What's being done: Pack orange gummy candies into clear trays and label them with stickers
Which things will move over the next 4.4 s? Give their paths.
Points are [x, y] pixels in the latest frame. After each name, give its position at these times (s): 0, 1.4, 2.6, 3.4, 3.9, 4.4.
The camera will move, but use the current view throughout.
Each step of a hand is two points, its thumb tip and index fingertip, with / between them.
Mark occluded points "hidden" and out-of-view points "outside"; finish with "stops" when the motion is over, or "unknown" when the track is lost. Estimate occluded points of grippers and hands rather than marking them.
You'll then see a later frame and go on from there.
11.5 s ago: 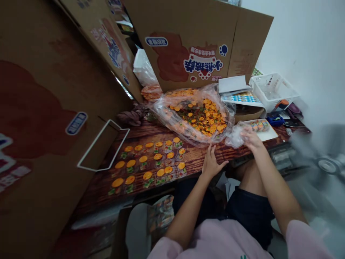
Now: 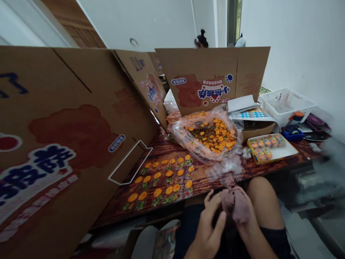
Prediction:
mauve cloth rag: [236, 203] [228, 204] [224, 204] [216, 202] [219, 200] [221, 193]
left hand: [224, 213]/[227, 195] [222, 196]/[224, 198] [214, 188]/[220, 182] [198, 185]/[219, 183] [228, 216]/[230, 211] [208, 207]/[211, 188]
right hand: [238, 191]/[233, 191] [244, 195]/[230, 183] [228, 208]/[225, 195] [220, 207]/[214, 201] [225, 207]/[206, 198] [224, 196]/[224, 186]

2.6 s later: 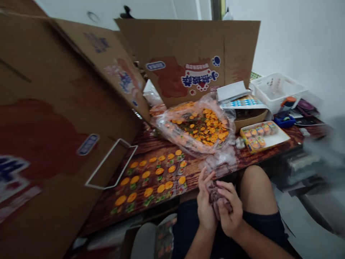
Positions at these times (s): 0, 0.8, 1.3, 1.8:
mauve cloth rag: [217, 198] [209, 196] [211, 195] [213, 187]
left hand: [205, 183]/[212, 175] [188, 182]/[212, 177] [222, 209]/[223, 205] [200, 204]/[203, 183]
right hand: [221, 201]/[217, 189] [213, 202]/[206, 196] [217, 203]/[196, 196] [217, 190]/[216, 179]

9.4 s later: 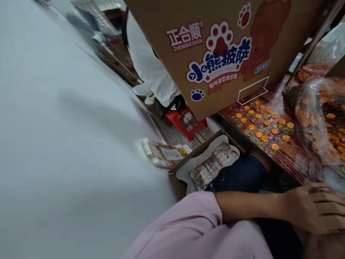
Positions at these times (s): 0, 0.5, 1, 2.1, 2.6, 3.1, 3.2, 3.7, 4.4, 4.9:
mauve cloth rag: hidden [308, 202] [281, 143] [272, 96] stops
small clear tray with orange gummy: [274, 148] [274, 148] [274, 148] [274, 148] [274, 148] [274, 148] [274, 148] [274, 148] [274, 148] [280, 154]
left hand: [344, 231]/outside [329, 220]/[327, 194] [291, 128]/[293, 130] [243, 158]/[240, 157] [238, 159]/[237, 159] [254, 164]/[255, 161] [261, 167]/[263, 160] [271, 170]/[274, 161] [275, 162]/[272, 156] [276, 156]/[277, 148]

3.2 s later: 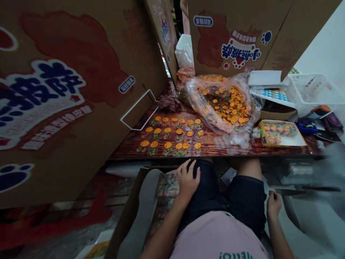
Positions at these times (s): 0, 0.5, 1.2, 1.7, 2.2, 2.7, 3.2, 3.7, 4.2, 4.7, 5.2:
small clear tray with orange gummy: [197, 147] [197, 147] [197, 147] [203, 147] [203, 147] [203, 146] [203, 147] [206, 147] [207, 147] [209, 150] hidden
left hand: [198, 168]/[195, 162] [206, 163]/[204, 155] [203, 155]/[200, 153] [202, 150]/[199, 144] [202, 152]/[197, 146] [203, 151]/[196, 143] [203, 157]/[199, 149] [210, 163]/[206, 152] [211, 162]/[206, 151] [207, 153]/[209, 147] [210, 149]/[211, 144]
right hand: [271, 188]/[270, 191] [243, 152]/[246, 148] [242, 151]/[247, 147] [236, 152]/[247, 141] [206, 151]/[212, 141] [207, 150]/[212, 141] [202, 154]/[202, 149] [206, 159]/[205, 149] [208, 153]/[206, 149] [213, 161]/[207, 155] [215, 148]/[212, 146]

